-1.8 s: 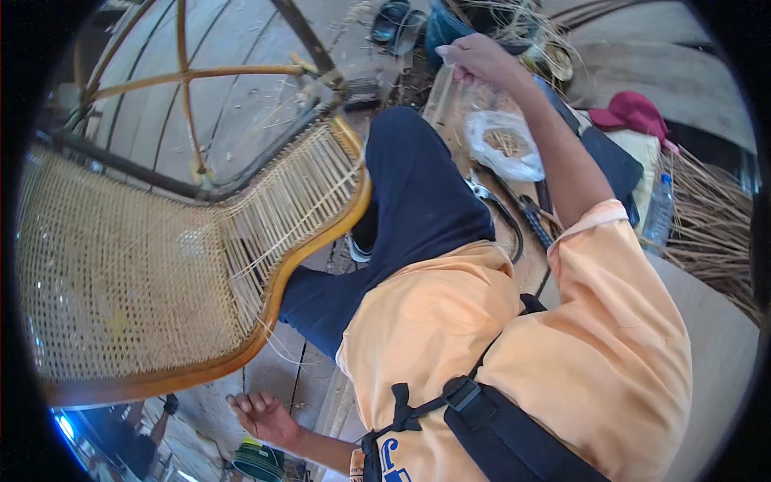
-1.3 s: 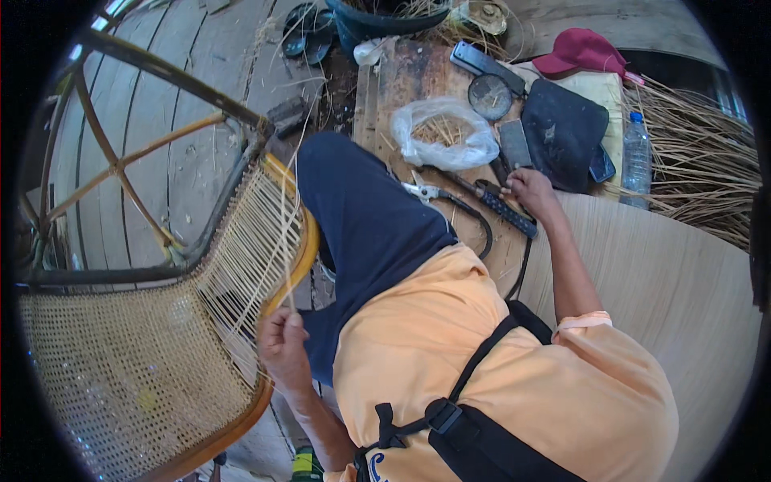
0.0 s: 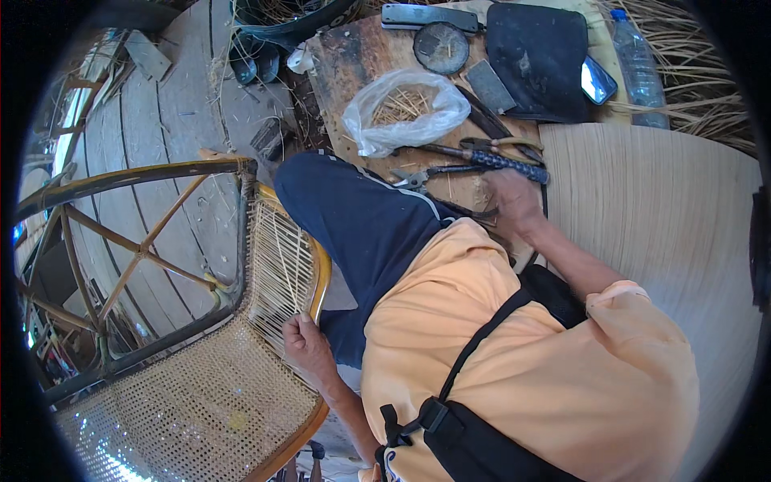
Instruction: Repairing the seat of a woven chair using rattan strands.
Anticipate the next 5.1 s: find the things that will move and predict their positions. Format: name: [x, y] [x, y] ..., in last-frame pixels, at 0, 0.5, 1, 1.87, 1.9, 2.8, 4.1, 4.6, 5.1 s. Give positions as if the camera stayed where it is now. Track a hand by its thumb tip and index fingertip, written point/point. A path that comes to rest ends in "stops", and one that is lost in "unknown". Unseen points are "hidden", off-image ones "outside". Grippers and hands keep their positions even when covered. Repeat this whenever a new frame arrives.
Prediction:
long thin rattan strand: [287, 271] [287, 271] [287, 287] [309, 303] [309, 303] [306, 315] [313, 311] [329, 326] [306, 305]
dark-handled knife: hidden hidden [455, 210] [343, 334] [350, 334] [361, 367] [356, 352] [360, 334] [349, 327]
left hand: [300, 314]/[309, 322] [299, 313]/[308, 320] [300, 327]/[310, 329] [344, 344]/[352, 343] [342, 344]/[351, 344] [366, 377]/[377, 383] [371, 380]/[379, 375] [396, 428]/[405, 425] [346, 345]/[341, 336]
right hand: [493, 191]/[486, 182] [494, 242]/[493, 229] [455, 231]/[459, 211] [339, 350]/[333, 334] [340, 350]/[334, 333] [346, 378]/[346, 369] [341, 365]/[344, 356] [328, 346]/[334, 338] [320, 336]/[326, 329]

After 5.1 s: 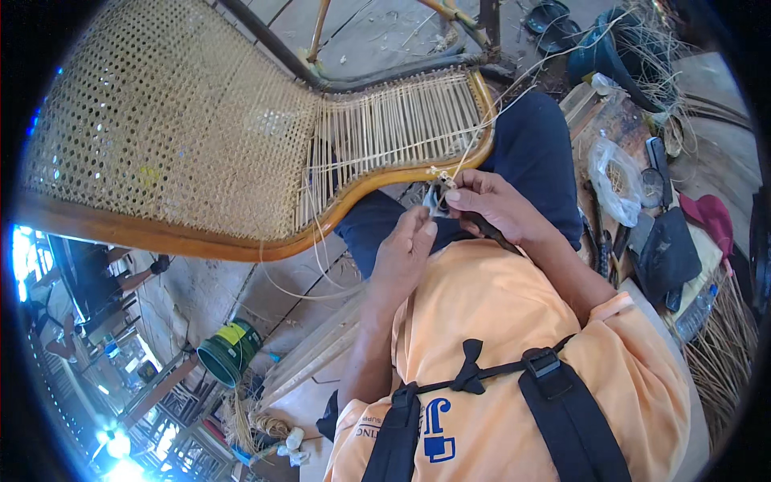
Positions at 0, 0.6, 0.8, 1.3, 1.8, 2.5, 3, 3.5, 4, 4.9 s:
long thin rattan strand: [460, 166] [438, 195] [427, 184] [445, 181] [435, 174] [441, 155] [427, 219] [454, 167] [459, 179] [459, 154]
dark-handled knife: [482, 224] [492, 223] [479, 238] [440, 247] [441, 246] [443, 226] [475, 232] [466, 231] [476, 234] [466, 230]
left hand: [427, 232]/[420, 219] [409, 248]/[411, 253] [407, 240]/[412, 244] [405, 245]/[409, 247] [405, 241]/[412, 246] [414, 232]/[414, 226] [363, 315]/[368, 321] [391, 246]/[385, 225] [393, 267]/[398, 274] [433, 216]/[438, 222]
right hand: [448, 198]/[450, 201] [453, 196]/[450, 193] [434, 220]/[432, 214] [422, 248]/[419, 239] [421, 242]/[420, 237] [425, 224]/[428, 220] [444, 208]/[443, 210] [435, 212]/[437, 208] [446, 217]/[448, 213] [439, 212]/[431, 206]

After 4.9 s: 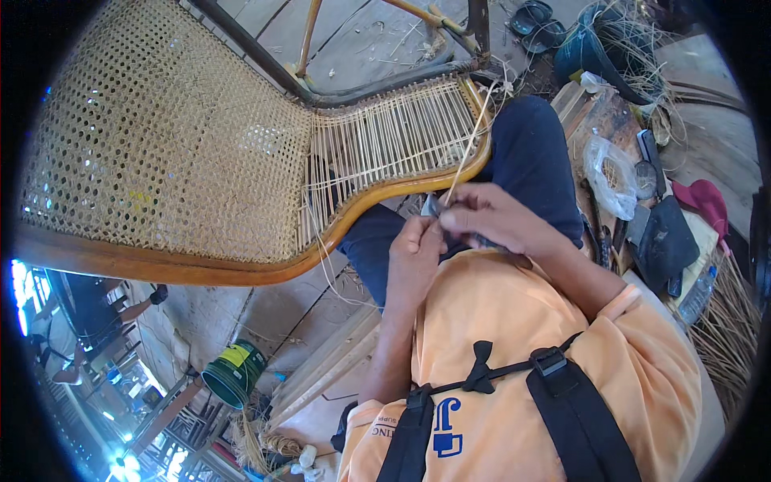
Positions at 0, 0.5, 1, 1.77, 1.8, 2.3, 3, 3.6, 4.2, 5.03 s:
long thin rattan strand: [463, 163] [400, 202] [431, 174] [425, 209] [426, 206] [438, 187] [443, 194] [420, 229] [440, 195] [361, 200]
dark-handled knife: [476, 239] [464, 248] [452, 259] [465, 244] [465, 241] [468, 236] [480, 236] [501, 183] [497, 212] hidden
left hand: [439, 226]/[445, 231] [411, 244]/[416, 246] [412, 252]/[417, 251] [369, 350]/[371, 351] [366, 353]/[368, 354] [402, 259]/[395, 246] [387, 327]/[388, 326] [331, 381]/[333, 381] [430, 206]/[431, 206] [381, 247]/[385, 237]
right hand: [449, 223]/[439, 217] [426, 242]/[426, 230] [424, 255]/[426, 251] [428, 226]/[434, 228] [428, 224]/[435, 227] [435, 216]/[439, 218] [441, 219]/[447, 220] [466, 149]/[467, 159] [454, 180]/[458, 183] [619, 196]/[612, 210]

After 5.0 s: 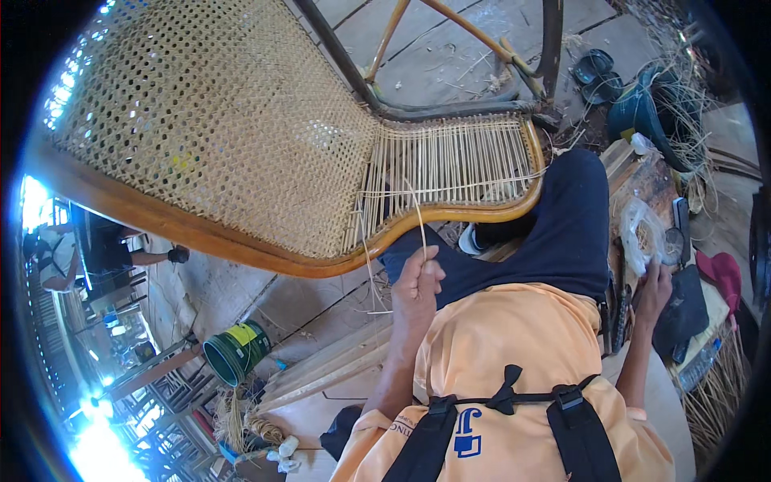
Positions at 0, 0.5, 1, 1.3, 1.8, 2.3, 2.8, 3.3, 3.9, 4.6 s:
long thin rattan strand: [419, 217] [378, 276] [426, 218] [446, 237] [437, 237] [470, 242] [486, 279] [514, 247] [508, 255] [514, 255]
thin rattan weaving strand: [452, 187] [452, 187] [452, 187] [452, 187] [452, 187] [452, 187] [452, 187] [461, 186] [454, 186] [467, 181]
left hand: [428, 265]/[433, 256] [256, 377]/[262, 373] [336, 318]/[326, 303] [410, 296]/[415, 298] [407, 298]/[403, 296] [322, 377]/[320, 373] [393, 349]/[384, 344] [375, 230]/[362, 235] [377, 222]/[359, 214] [360, 195]/[354, 201]
right hand: [645, 260]/[637, 273] [528, 86]/[530, 87] [432, 230]/[422, 228] [479, 194]/[469, 194] [495, 175]/[486, 175] [581, 132]/[576, 124] [527, 144]/[517, 144] [538, 146]/[538, 142] [543, 173]/[542, 165] [541, 158]/[539, 157]

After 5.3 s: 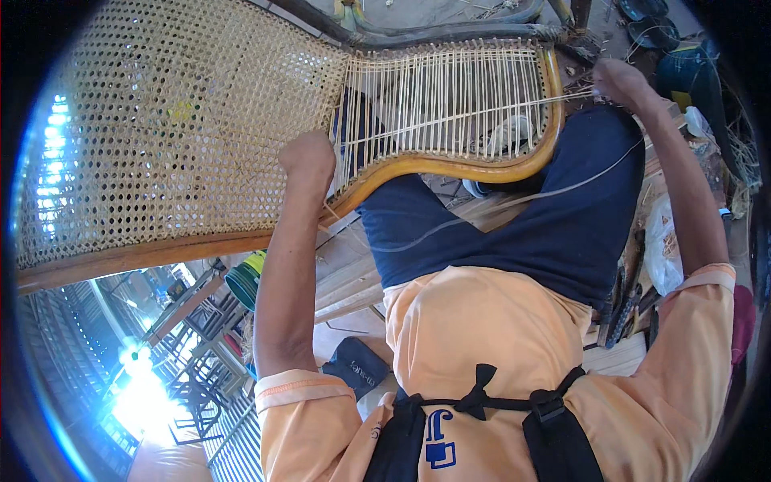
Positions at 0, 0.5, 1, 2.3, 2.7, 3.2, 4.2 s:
long thin rattan strand: [506, 205] [513, 234] stops
thin rattan weaving strand: [464, 116] [544, 105] [482, 113] [459, 112] [462, 111] [513, 118] [560, 113]
left hand: [318, 147]/[315, 150] [325, 147]/[323, 152] [319, 145]/[316, 148] [314, 153]/[308, 157] [318, 148]/[312, 154] [478, 107]/[478, 103] [543, 110]/[544, 109]

